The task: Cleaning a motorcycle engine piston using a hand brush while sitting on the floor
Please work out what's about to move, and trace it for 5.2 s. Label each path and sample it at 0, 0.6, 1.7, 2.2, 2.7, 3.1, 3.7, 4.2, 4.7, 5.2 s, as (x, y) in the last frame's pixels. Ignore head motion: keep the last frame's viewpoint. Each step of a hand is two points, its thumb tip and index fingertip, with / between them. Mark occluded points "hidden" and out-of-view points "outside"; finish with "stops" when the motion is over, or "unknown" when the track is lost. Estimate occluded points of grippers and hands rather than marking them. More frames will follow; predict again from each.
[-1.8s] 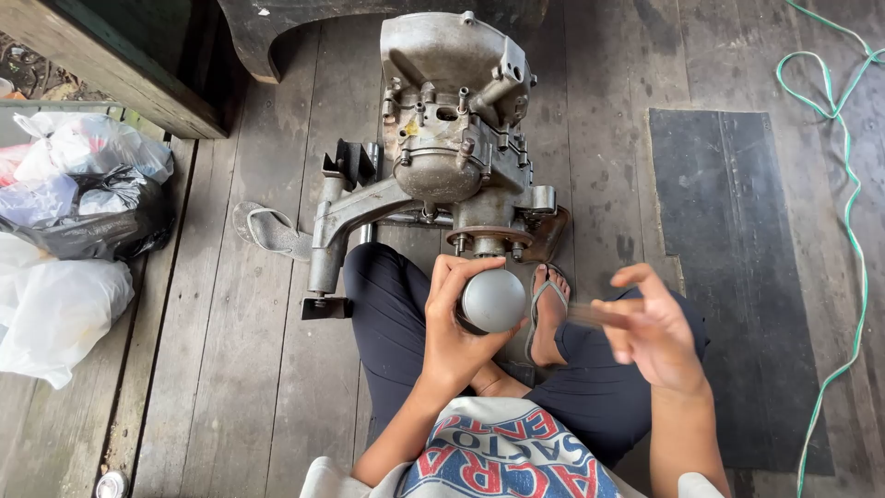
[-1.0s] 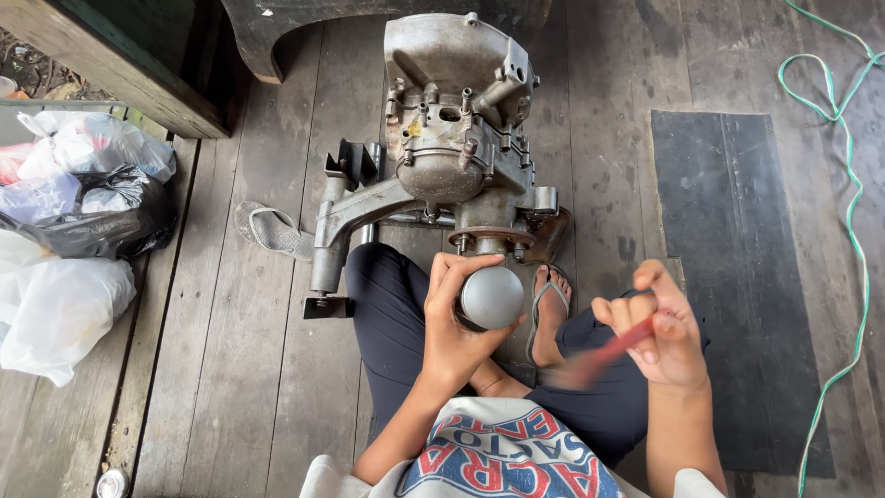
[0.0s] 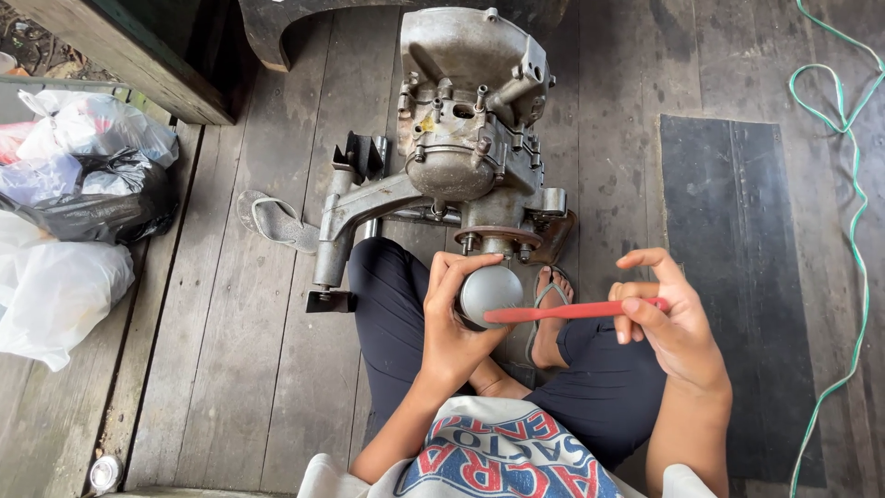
gray metal piston: (491, 296) (490, 292) (528, 308) (513, 300) (494, 297) (490, 296) (502, 297) (508, 301) (500, 302) (483, 295)
red-handled wire brush: (575, 310) (552, 311) (594, 305) (576, 312) (554, 296) (599, 308) (556, 314) (553, 309) (571, 304) (554, 307)
left hand: (514, 317)/(500, 259) (525, 307)/(499, 254) (559, 326)/(543, 265) (543, 316)/(525, 259) (523, 315)/(505, 258) (522, 313)/(500, 256) (540, 315)/(512, 258) (543, 318)/(522, 262) (537, 320)/(513, 262) (521, 313)/(491, 256)
right hand: (625, 306)/(625, 262) (598, 303)/(594, 264) (650, 307)/(629, 304) (615, 301)/(612, 298) (601, 292)/(595, 290) (645, 295)/(636, 289) (604, 296)/(595, 291) (605, 302)/(596, 297) (626, 298)/(619, 295) (606, 283)/(592, 294)

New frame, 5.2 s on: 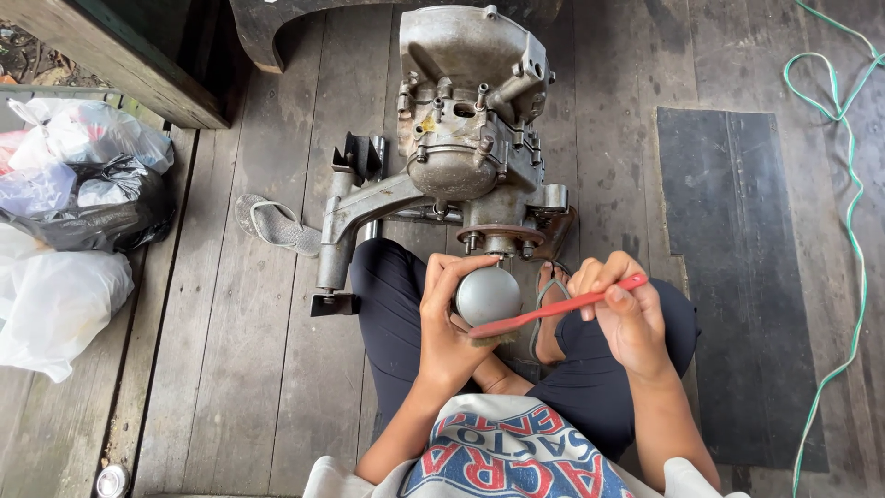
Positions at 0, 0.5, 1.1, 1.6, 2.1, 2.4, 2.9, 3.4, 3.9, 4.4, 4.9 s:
gray metal piston: (488, 297) (491, 296) (504, 304) (529, 306) (536, 313) (530, 313) (519, 307) (506, 307) (504, 304) (505, 307) (515, 307)
red-handled wire brush: (559, 307) (557, 308) (605, 295) (601, 321) (627, 311) (627, 308) (603, 318) (605, 293) (580, 314) (609, 289) (586, 322)
left hand: (526, 314)/(495, 258) (526, 315)/(503, 257) (537, 321)/(520, 262) (561, 327)/(546, 267) (569, 332)/(553, 273) (565, 332)/(545, 272) (551, 326)/(532, 268) (547, 325)/(519, 267) (543, 323)/(516, 264) (543, 326)/(517, 266) (548, 327)/(528, 271)
right hand: (610, 283)/(596, 294) (608, 294)/(595, 300) (662, 291)/(646, 298) (651, 314)/(635, 321) (679, 307)/(666, 312) (679, 304)/(666, 309) (647, 309)/(638, 312) (655, 287)/(647, 292) (625, 294)/(618, 300) (659, 280)/(652, 285) (634, 309)/(626, 315)

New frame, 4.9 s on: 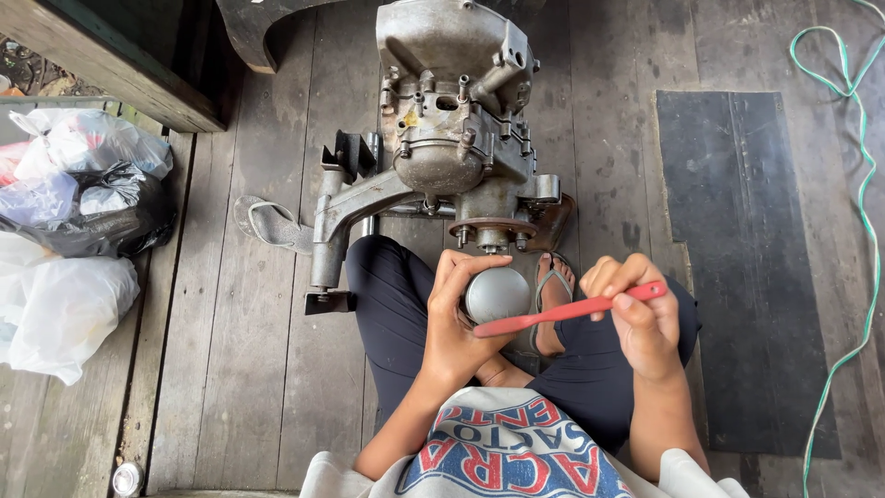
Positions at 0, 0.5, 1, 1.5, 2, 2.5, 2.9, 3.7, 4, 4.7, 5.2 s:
gray metal piston: (496, 297) (508, 304) (515, 303) (504, 302) (503, 303) (495, 305) (501, 307) (526, 310) (550, 317) (547, 317) (522, 314)
red-handled wire brush: (570, 310) (616, 288) (591, 316) (620, 286) (584, 310) (601, 276) (590, 299) (633, 298) (651, 311) (643, 303) (613, 296)
left hand: (532, 317)/(508, 259) (547, 322)/(524, 262) (551, 323)/(528, 263) (542, 322)/(519, 263) (539, 321)/(514, 262) (535, 324)/(509, 265) (540, 326)/(516, 266) (566, 333)/(543, 270) (588, 348)/(572, 276) (581, 343)/(565, 276) (560, 341)/(542, 271)
right hand: (617, 295)/(610, 301) (668, 282)/(659, 288) (638, 298)/(628, 303) (671, 277)/(665, 283) (626, 287)/(623, 295) (652, 265)/(645, 271) (639, 279)/(633, 288) (687, 291)/(679, 296) (706, 305)/(696, 309) (697, 296)/(692, 301) (664, 283)/(659, 289)

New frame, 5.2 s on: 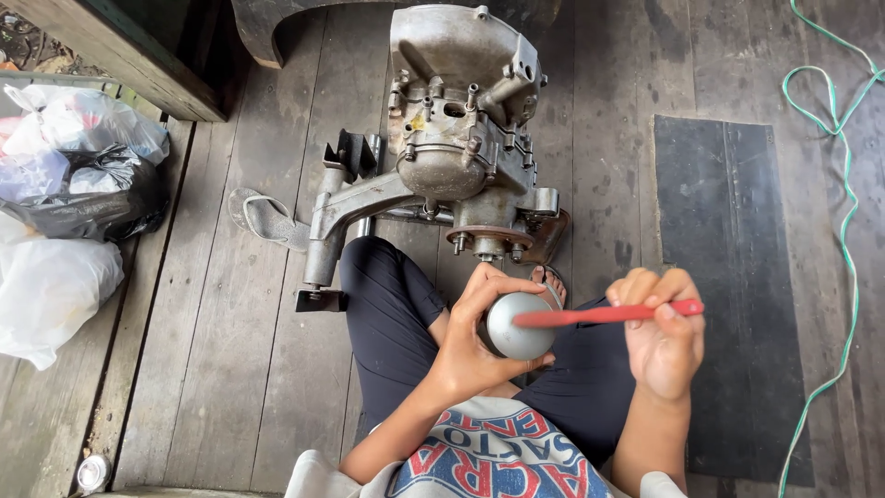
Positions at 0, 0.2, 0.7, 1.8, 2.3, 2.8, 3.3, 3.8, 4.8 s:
gray metal piston: (519, 326) (513, 325) (505, 324) (552, 338) (559, 339) (543, 329) (521, 322) (527, 325) (564, 338)
red-handled wire brush: (608, 314) (595, 318) (596, 308) (641, 320) (646, 317) (607, 330) (603, 286) (612, 297) (655, 320)
left hand: (554, 356)/(541, 285) (548, 355)/(534, 284) (543, 352)/(526, 283) (586, 371)/(576, 299) (593, 371)/(584, 301) (576, 361)/(566, 293) (549, 355)/(516, 253) (559, 357)/(546, 277) (588, 374)/(582, 312)
right hand: (660, 305)/(654, 311) (645, 300)/(639, 306) (647, 293)/(641, 299) (695, 319)/(688, 323) (702, 321)/(695, 326) (658, 312)/(650, 320) (659, 284)/(649, 292) (667, 297)/(658, 305) (719, 334)/(706, 324)

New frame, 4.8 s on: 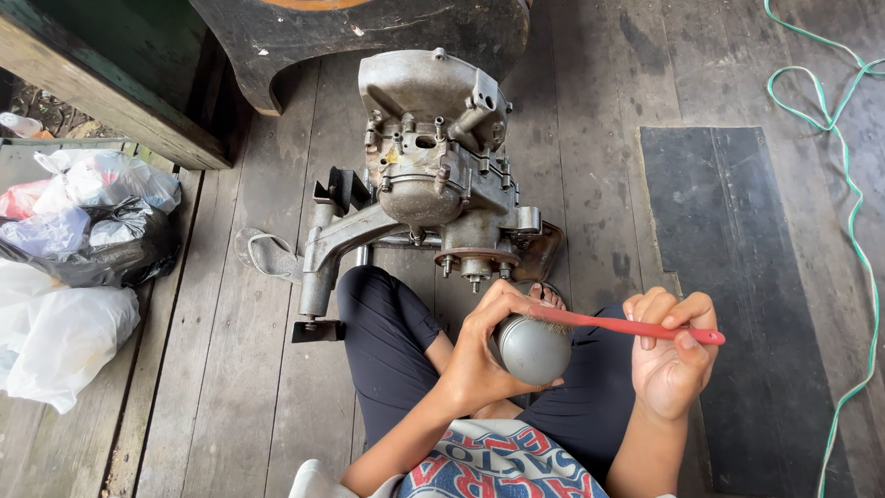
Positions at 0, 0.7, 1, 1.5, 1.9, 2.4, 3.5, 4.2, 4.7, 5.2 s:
gray metal piston: (532, 349) (513, 349) (503, 343) (493, 337) (500, 336) (494, 332) (473, 331) (510, 335) (529, 337) (506, 330)
red-handled wire brush: (622, 325) (607, 325) (606, 327) (589, 324) (609, 334) (605, 337) (581, 329) (601, 344) (625, 353) (581, 356)
left hand: (559, 383)/(547, 322) (543, 382)/(526, 321) (534, 375)/(516, 312) (520, 366)/(502, 308) (529, 367)/(514, 307) (522, 360)/(506, 301) (500, 361)/(484, 300) (536, 372)/(525, 302) (555, 385)/(526, 317) (525, 368)/(515, 297)
right hand: (683, 335)/(672, 325) (642, 328)/(638, 324) (648, 324)/(637, 323) (622, 323)/(618, 322) (656, 335)/(641, 331) (651, 330)/(639, 330) (624, 325)/(608, 327) (644, 341)/(635, 339) (667, 348)/(657, 349) (622, 351)/(608, 351)

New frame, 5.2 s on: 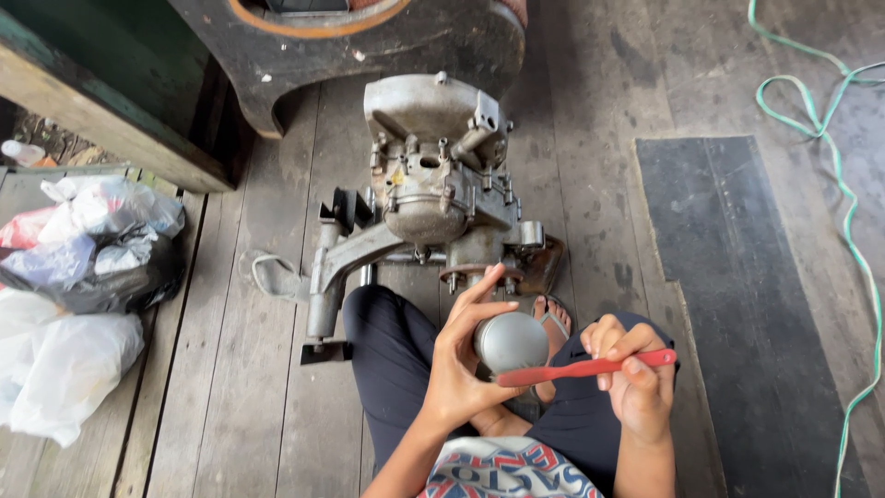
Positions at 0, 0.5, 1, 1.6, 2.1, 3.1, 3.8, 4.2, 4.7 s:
gray metal piston: (512, 344) (471, 335) (483, 342) (549, 347) (567, 347) (512, 341) (473, 336) (486, 339) (516, 341)
red-handled wire brush: (586, 368) (566, 350) (588, 330) (647, 367) (654, 347) (589, 351) (569, 332) (563, 360) (607, 355)
left hand: (532, 382)/(519, 311) (494, 359)/(470, 306) (500, 365)/(489, 309) (565, 378)/(555, 320) (585, 383)/(575, 318) (521, 374)/(515, 315) (496, 352)/(477, 305) (511, 369)/(488, 314) (540, 378)/(514, 308)
right hand: (627, 362)/(613, 362) (600, 351)/(586, 347) (623, 323)/(607, 331) (686, 365)/(674, 367) (696, 351)/(685, 349) (627, 337)/(611, 343) (608, 320)/(591, 331) (596, 357)/(585, 352) (644, 358)/(633, 355)

